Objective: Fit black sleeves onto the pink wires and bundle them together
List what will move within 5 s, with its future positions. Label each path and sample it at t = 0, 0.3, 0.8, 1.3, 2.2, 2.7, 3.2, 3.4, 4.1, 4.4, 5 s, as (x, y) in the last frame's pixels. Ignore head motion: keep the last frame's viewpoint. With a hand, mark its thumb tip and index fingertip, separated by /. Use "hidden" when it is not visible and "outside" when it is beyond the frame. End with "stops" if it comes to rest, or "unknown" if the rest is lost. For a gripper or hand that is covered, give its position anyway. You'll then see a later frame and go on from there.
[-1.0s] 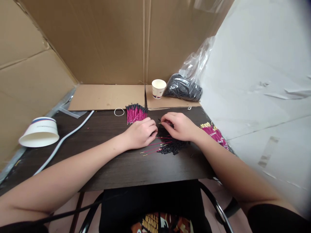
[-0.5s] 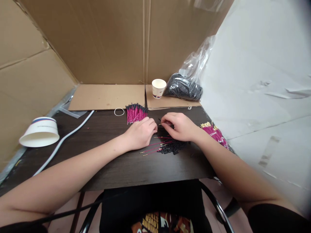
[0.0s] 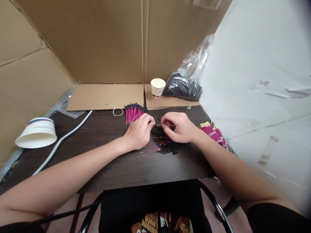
small black sleeve: (155, 126) (156, 125) (156, 125) (158, 123) (157, 123) (157, 123) (157, 123) (157, 123) (157, 123) (155, 119) (161, 113)
left hand: (152, 123)/(152, 126) (153, 123)/(153, 126) (155, 123)/(155, 126) (159, 122)/(155, 120) (158, 121)/(153, 120) (157, 122)/(153, 121) (157, 122)/(153, 121) (157, 122)/(153, 121) (157, 122)/(153, 120) (154, 118)/(153, 117) (160, 127)/(160, 128)
right hand: (166, 127)/(164, 128) (165, 127)/(163, 128) (164, 127)/(162, 128) (165, 124)/(163, 126) (162, 123)/(161, 126) (161, 123)/(160, 127) (162, 124)/(162, 126) (163, 124)/(162, 126) (162, 124)/(162, 126) (162, 122)/(162, 125) (159, 117)/(159, 120)

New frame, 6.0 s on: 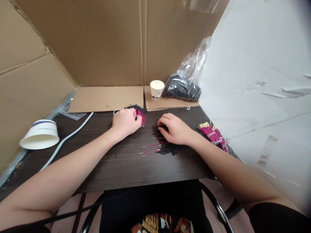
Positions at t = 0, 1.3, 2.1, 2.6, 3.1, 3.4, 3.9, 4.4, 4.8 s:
pink wire with gold tip: (160, 138) hidden (159, 119) (157, 120) (158, 125) (158, 125) (158, 125) (158, 125) (157, 121)
small black sleeve: hidden hidden (152, 118) (154, 120) (156, 125) (156, 125) (156, 125) (156, 125) (153, 120)
left hand: (137, 117)/(133, 121) (153, 133)/(152, 134) (152, 119)/(151, 116) (153, 121)/(152, 118) (153, 126)/(155, 122) (153, 126)/(155, 122) (154, 126)/(155, 122) (154, 126)/(155, 122) (154, 126)/(152, 116)
right hand: (160, 129)/(159, 129) (159, 138)/(160, 140) (162, 120)/(162, 118) (162, 121)/(162, 121) (163, 124)/(161, 124) (162, 125)/(161, 124) (162, 124)/(161, 124) (161, 125)/(160, 125) (161, 121)/(161, 119)

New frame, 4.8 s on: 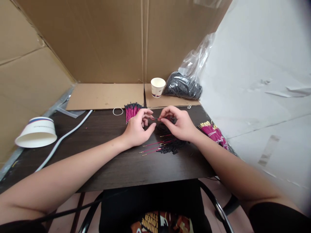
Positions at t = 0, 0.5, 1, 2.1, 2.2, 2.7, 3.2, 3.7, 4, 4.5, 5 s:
pink wire with gold tip: (157, 119) (160, 119) (147, 112) hidden hidden hidden hidden hidden hidden hidden hidden
pink wire with gold tip: (167, 135) (167, 135) (167, 135) hidden hidden hidden hidden (160, 126) (159, 121) stops
small black sleeve: (154, 118) (161, 111) (148, 105) hidden hidden hidden hidden hidden hidden hidden hidden
left hand: (155, 125)/(153, 115) (159, 126)/(158, 127) (147, 117)/(144, 124) (141, 116)/(138, 118) (144, 118)/(142, 119) (157, 132)/(158, 132) (155, 131)/(155, 132) (154, 131)/(154, 131) (154, 129)/(154, 130) (150, 119)/(150, 121) (151, 121)/(152, 121)
right hand: (162, 120)/(162, 118) (160, 119)/(167, 113) (160, 122)/(164, 117) (171, 135)/(172, 137) (171, 135)/(172, 137) (166, 133)/(166, 136) (167, 132)/(165, 133) (167, 126)/(162, 126) (162, 123)/(161, 124) (161, 119)/(160, 121) (162, 119)/(160, 121)

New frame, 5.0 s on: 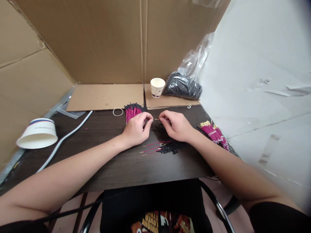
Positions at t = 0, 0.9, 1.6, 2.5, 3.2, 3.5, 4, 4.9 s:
small black sleeve: (153, 119) (154, 121) (155, 121) (155, 122) (155, 122) (156, 123) (156, 122) (160, 114)
left hand: (151, 121)/(152, 122) (152, 122)/(153, 123) (153, 123)/(154, 123) (154, 124)/(155, 124) (155, 123)/(155, 123) (155, 124)/(156, 124) (155, 123)/(155, 124) (159, 128)/(158, 131)

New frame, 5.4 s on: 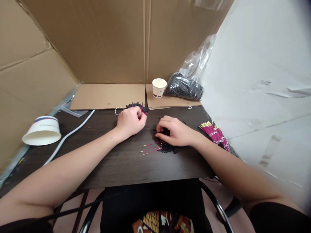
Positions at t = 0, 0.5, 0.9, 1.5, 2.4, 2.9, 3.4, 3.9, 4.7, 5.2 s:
pink wire with gold tip: (153, 144) (152, 144) (150, 140) (158, 118) (161, 118) (159, 117) (158, 118) (159, 118) (159, 117) (158, 115)
left hand: (142, 115)/(139, 120) (142, 117)/(139, 121) (149, 122)/(147, 123) (155, 128)/(154, 131) (152, 119)/(152, 122) (151, 118)/(152, 120) (154, 119)/(154, 120) (156, 120)/(156, 120) (156, 121)/(155, 119) (153, 122)/(154, 118)
right hand: (158, 135)/(160, 135) (156, 144)/(159, 144) (156, 136)/(159, 140) (164, 117)/(161, 120) (169, 115)/(168, 118) (165, 117)/(165, 119) (161, 119)/(162, 121) (162, 117)/(163, 119) (162, 116)/(163, 119) (162, 115)/(163, 117)

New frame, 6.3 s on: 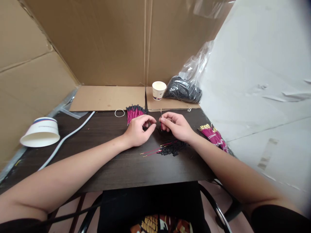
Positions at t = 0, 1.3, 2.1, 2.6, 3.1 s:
pink wire with gold tip: (161, 116) (161, 118) (160, 120) (162, 122) (161, 123)
left hand: (155, 125)/(156, 124) (159, 135)/(159, 137) (156, 129)/(155, 131) (151, 121)/(152, 124) (152, 123)/(153, 126)
right hand: (159, 119)/(161, 123) (164, 121)/(165, 123) (164, 123)/(165, 125) (169, 125)/(169, 127) (169, 126)/(170, 129)

